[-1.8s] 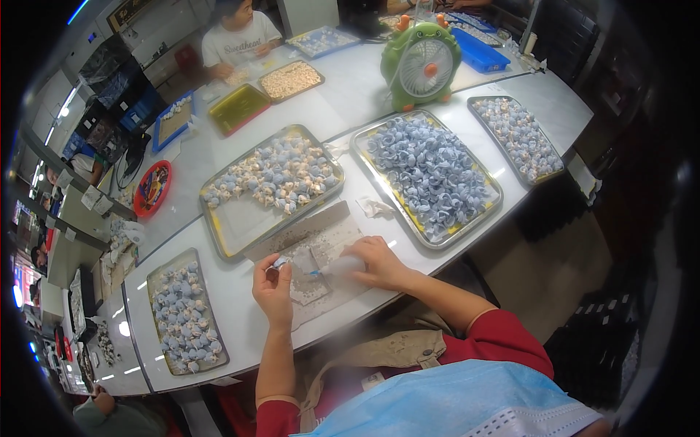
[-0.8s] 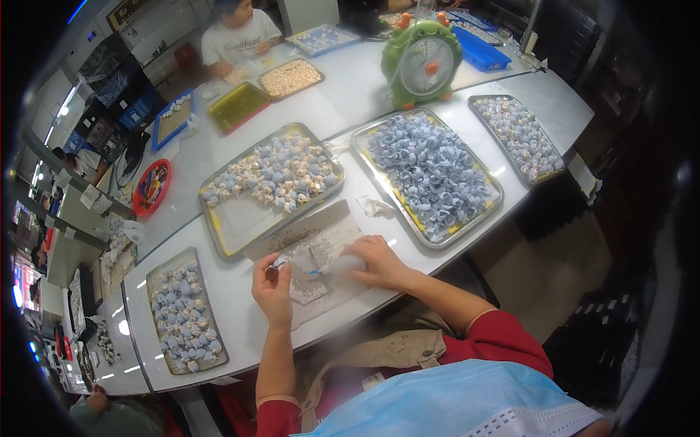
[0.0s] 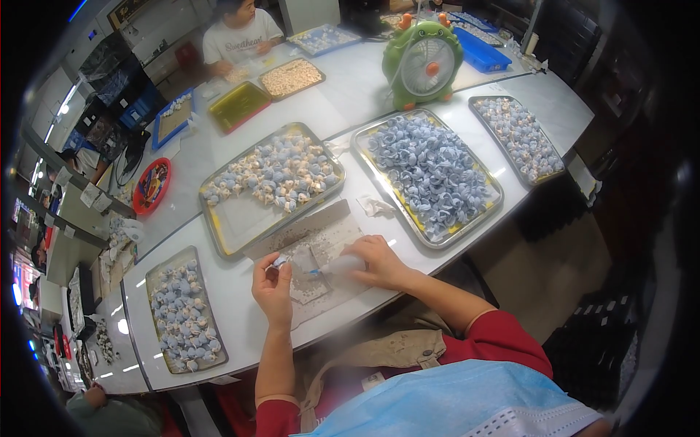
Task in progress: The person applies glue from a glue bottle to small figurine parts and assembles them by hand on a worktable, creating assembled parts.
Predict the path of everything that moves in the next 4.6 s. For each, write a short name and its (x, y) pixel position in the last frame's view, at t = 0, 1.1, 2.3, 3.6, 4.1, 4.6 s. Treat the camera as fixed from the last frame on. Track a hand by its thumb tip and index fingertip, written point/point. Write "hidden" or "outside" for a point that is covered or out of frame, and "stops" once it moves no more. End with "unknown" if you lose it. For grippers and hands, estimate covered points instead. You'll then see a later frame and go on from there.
translucent glue bottle with blue nozzle: (343, 265) (374, 267) (357, 267) (362, 265) (363, 265) hidden
small figurine head with blue hair: (281, 260) (339, 308) (288, 304) (304, 307) stops
left hand: (288, 266)/(277, 255) (343, 314)/(336, 297) (291, 307)/(281, 296) (311, 312)/(297, 302) stops
right hand: (354, 274)/(346, 257) (374, 278)/(373, 260) (359, 272)/(357, 261) (363, 270)/(363, 257) (362, 271)/(362, 258) unknown

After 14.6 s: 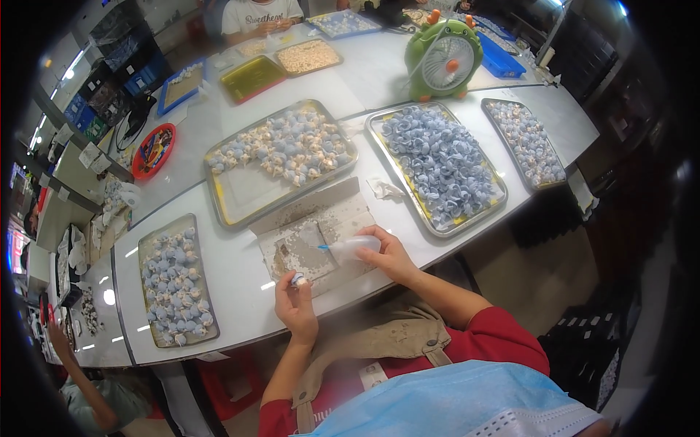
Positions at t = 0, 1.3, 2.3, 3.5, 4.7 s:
translucent glue bottle with blue nozzle: (357, 247) (351, 248) (352, 246) (354, 247) (386, 250)
small figurine head with blue hair: (299, 281) hidden (317, 294) (341, 294) (335, 282)
left hand: (305, 285)/(294, 274) outside (311, 303)/(316, 282) (344, 299)/(342, 283) (338, 290)/(330, 270)
right hand: (358, 252)/(357, 240) (354, 252)/(352, 239) (355, 252)/(351, 238) (358, 251)/(355, 238) (387, 257)/(385, 239)

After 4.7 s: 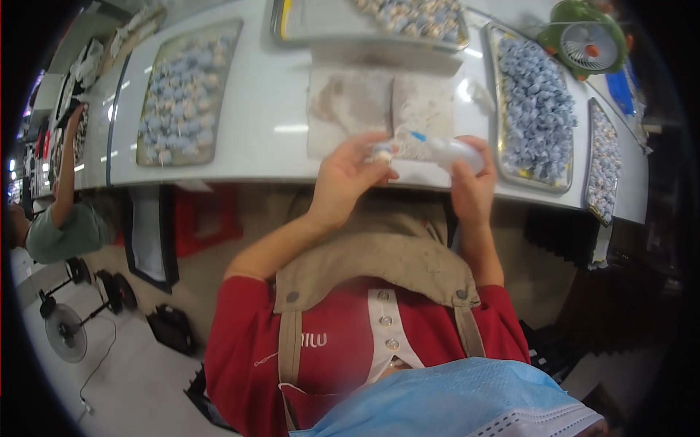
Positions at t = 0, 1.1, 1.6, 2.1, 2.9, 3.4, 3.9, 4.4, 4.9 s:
translucent glue bottle with blue nozzle: (455, 153) (447, 175) (440, 178) (438, 178) (437, 178) (448, 177) (443, 178) stops
small figurine head with blue hair: (382, 154) (381, 167) stops
left hand: (383, 164)/(383, 138) (386, 182)/(383, 155) stops
right hand: (453, 160)/(459, 141) (443, 180)/(461, 164) (434, 182)/(455, 166) (432, 182)/(453, 167) (430, 182)/(450, 167) (443, 180)/(463, 167) (437, 181)/(457, 168) stops

